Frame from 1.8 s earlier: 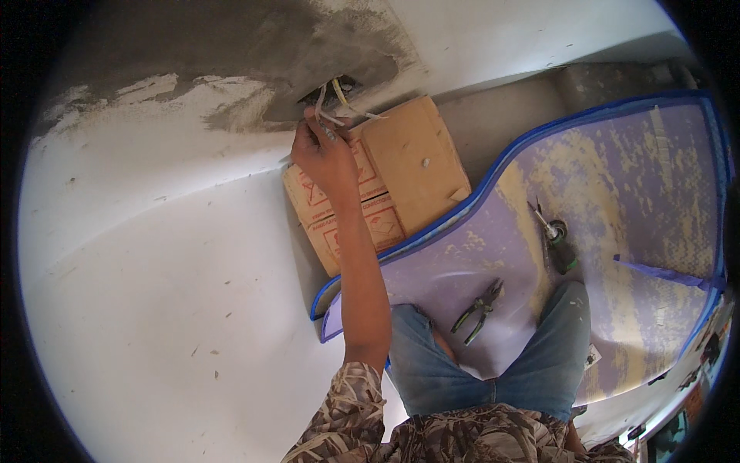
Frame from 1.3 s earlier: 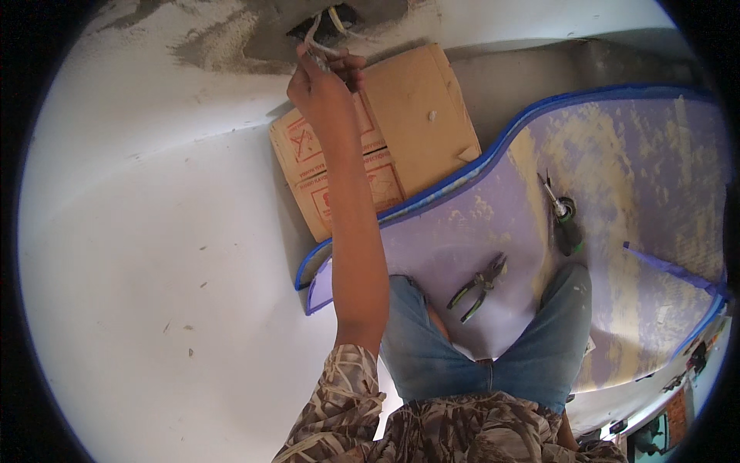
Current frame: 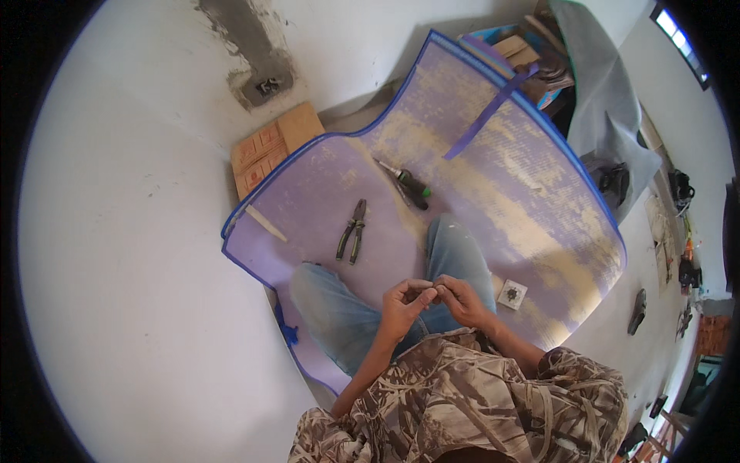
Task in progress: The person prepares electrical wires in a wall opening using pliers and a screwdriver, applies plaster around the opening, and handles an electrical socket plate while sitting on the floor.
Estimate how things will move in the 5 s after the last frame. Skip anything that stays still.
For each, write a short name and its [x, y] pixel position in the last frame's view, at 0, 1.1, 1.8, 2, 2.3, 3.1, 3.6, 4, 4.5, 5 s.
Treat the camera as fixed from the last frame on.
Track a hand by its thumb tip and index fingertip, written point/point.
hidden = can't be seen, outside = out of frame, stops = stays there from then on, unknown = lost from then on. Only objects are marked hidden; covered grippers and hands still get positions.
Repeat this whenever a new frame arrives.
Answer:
left hand: [430, 291]/[431, 290] [507, 291]/[511, 280] [419, 328]/[419, 325] [384, 316]/[382, 312] [362, 331]/[355, 330] [383, 333]/[381, 327] [402, 337]/[401, 334] [391, 337]/[395, 332] [374, 448]/[380, 447] [391, 454]/[397, 452]
right hand: [438, 288]/[437, 295] [515, 264]/[491, 274] [424, 315]/[420, 332] [404, 304]/[407, 306] [426, 222]/[423, 221] [418, 221]/[416, 217] [434, 205]/[433, 201] [431, 187]/[429, 182] [435, 195]/[435, 185] [436, 195]/[433, 187]

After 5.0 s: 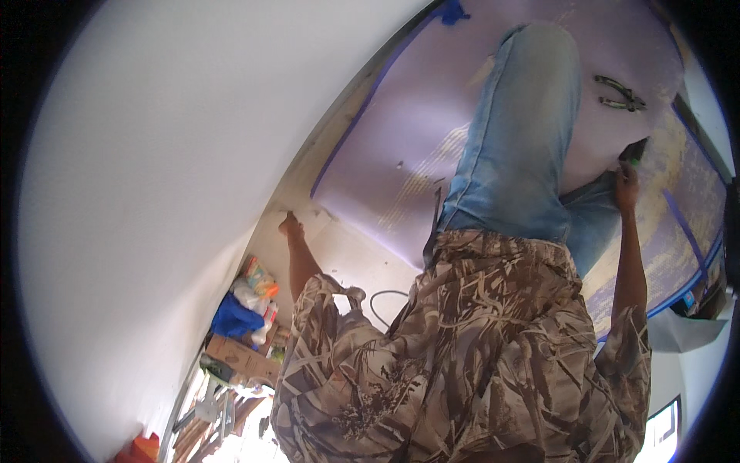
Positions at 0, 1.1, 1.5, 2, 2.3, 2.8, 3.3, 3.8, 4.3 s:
short piece of wire: hidden [555, 177] [522, 171] [482, 182] [483, 186] [481, 189] stops
left hand: [287, 211]/[293, 215] [505, 197]/[513, 192] [501, 200]/[503, 186] [497, 217]/[496, 208] [498, 218]/[498, 213] [492, 221]/[496, 216] [494, 216]/[500, 211] [496, 215]/[501, 211] [502, 214]/[502, 211]
right hand: [620, 166]/[623, 159] [571, 192]/[562, 183] [561, 198]/[553, 193] [530, 216]/[521, 212] [527, 221]/[520, 217] [524, 232]/[521, 231] [526, 226]/[526, 219] [521, 223]/[524, 213] [518, 223]/[521, 211]

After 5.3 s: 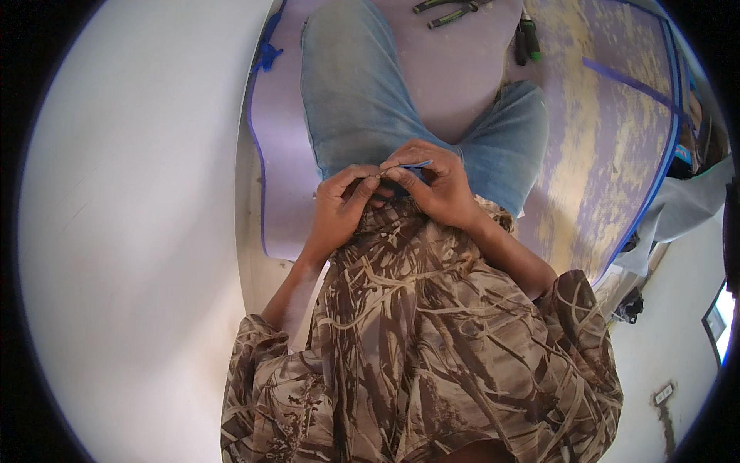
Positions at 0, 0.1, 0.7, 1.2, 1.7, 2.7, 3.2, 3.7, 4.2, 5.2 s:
short piece of wire: [407, 166] [405, 171] [400, 168] [396, 166] [414, 161] [460, 150] [427, 176] [409, 173] [410, 153] hidden
left hand: [375, 177]/[384, 173] [374, 176]/[385, 173] [377, 179]/[380, 179] [369, 178]/[377, 183] [319, 155]/[322, 130] [391, 186]/[391, 172] [392, 180]/[396, 166] [383, 182]/[389, 170] [398, 171]/[398, 162] [282, 158]/[284, 158]
right hand: [394, 173]/[387, 165] [394, 175]/[386, 167] [399, 182]/[387, 172] [387, 179]/[379, 171] [475, 121]/[473, 116] [451, 152]/[448, 148] [428, 185]/[423, 171] [419, 179]/[416, 168] [415, 157]/[415, 149] [510, 72]/[510, 65]

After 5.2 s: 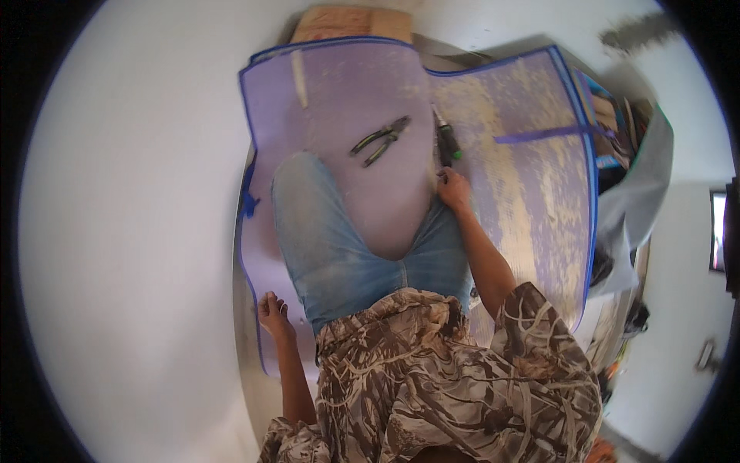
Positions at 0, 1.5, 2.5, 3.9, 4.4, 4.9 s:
left hand: [269, 295]/[270, 294] [305, 160]/[297, 156] [321, 167]/[303, 151] [373, 20]/[366, 31] outside [390, 28]/[383, 34]
right hand: [441, 181]/[440, 174] [430, 178]/[431, 174] [468, 229]/[460, 225] [385, 162]/[392, 136] [380, 166]/[384, 142] [384, 177]/[389, 145]

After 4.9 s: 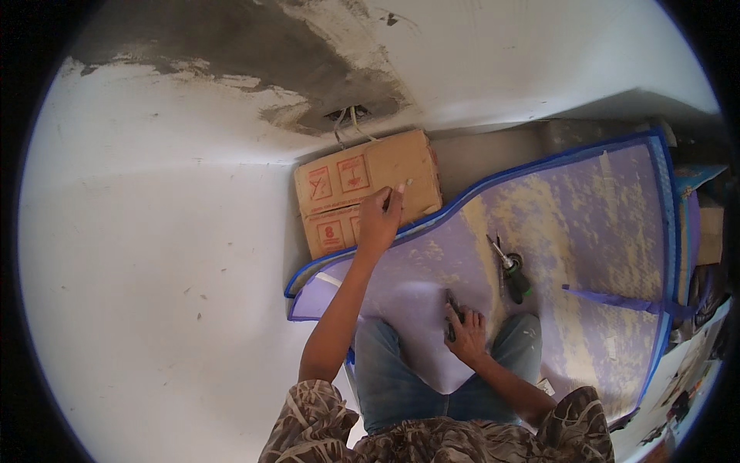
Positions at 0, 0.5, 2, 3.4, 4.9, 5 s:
green and black pliers: [453, 315] [472, 330] [470, 323] [434, 202] [438, 220] [431, 214]
left hand: [400, 189]/[398, 197] [329, 134]/[344, 134] [327, 119]/[326, 112] [354, 139]/[346, 129] [344, 139]/[344, 123] [346, 138]/[349, 123]
right hand: [450, 338]/[451, 307] [482, 337]/[469, 314] [467, 335]/[466, 328] [430, 219]/[435, 217] [441, 251]/[433, 235] [436, 246]/[427, 226]

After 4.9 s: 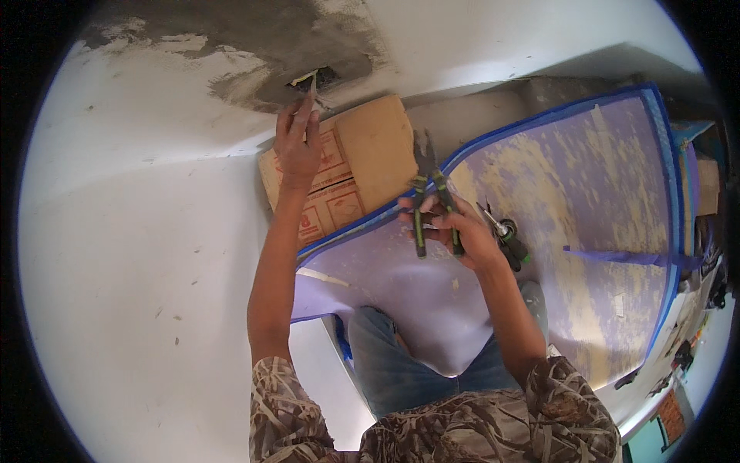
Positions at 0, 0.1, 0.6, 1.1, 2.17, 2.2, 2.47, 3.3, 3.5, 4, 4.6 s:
green and black pliers: [431, 189] [424, 182] [392, 129] [371, 97] [377, 85] [377, 84] [377, 82] [371, 80] [374, 78] [363, 116] [382, 98]
bunch of white electrical wires: [312, 91] [313, 85] [319, 79] [319, 78] [319, 79] [319, 79] [319, 77] [315, 82] [319, 77] [322, 79] [327, 78]
left hand: [312, 111]/[310, 93] [314, 110]/[315, 93] [345, 86]/[345, 79] [342, 87]/[342, 82] [389, 100]/[347, 91] [389, 100]/[347, 92] [387, 89]/[344, 94] [381, 87]/[341, 99] [383, 88]/[345, 96] [364, 116]/[336, 95] [387, 117]/[350, 93]
right hand: [437, 224]/[426, 207] [432, 219]/[419, 198] [398, 162]/[398, 138] [378, 133]/[382, 102] [388, 106]/[398, 98] [388, 105]/[399, 98] [383, 94]/[396, 89] [377, 94]/[387, 79] [382, 97]/[392, 82] [364, 132]/[374, 140] [396, 127]/[403, 116]

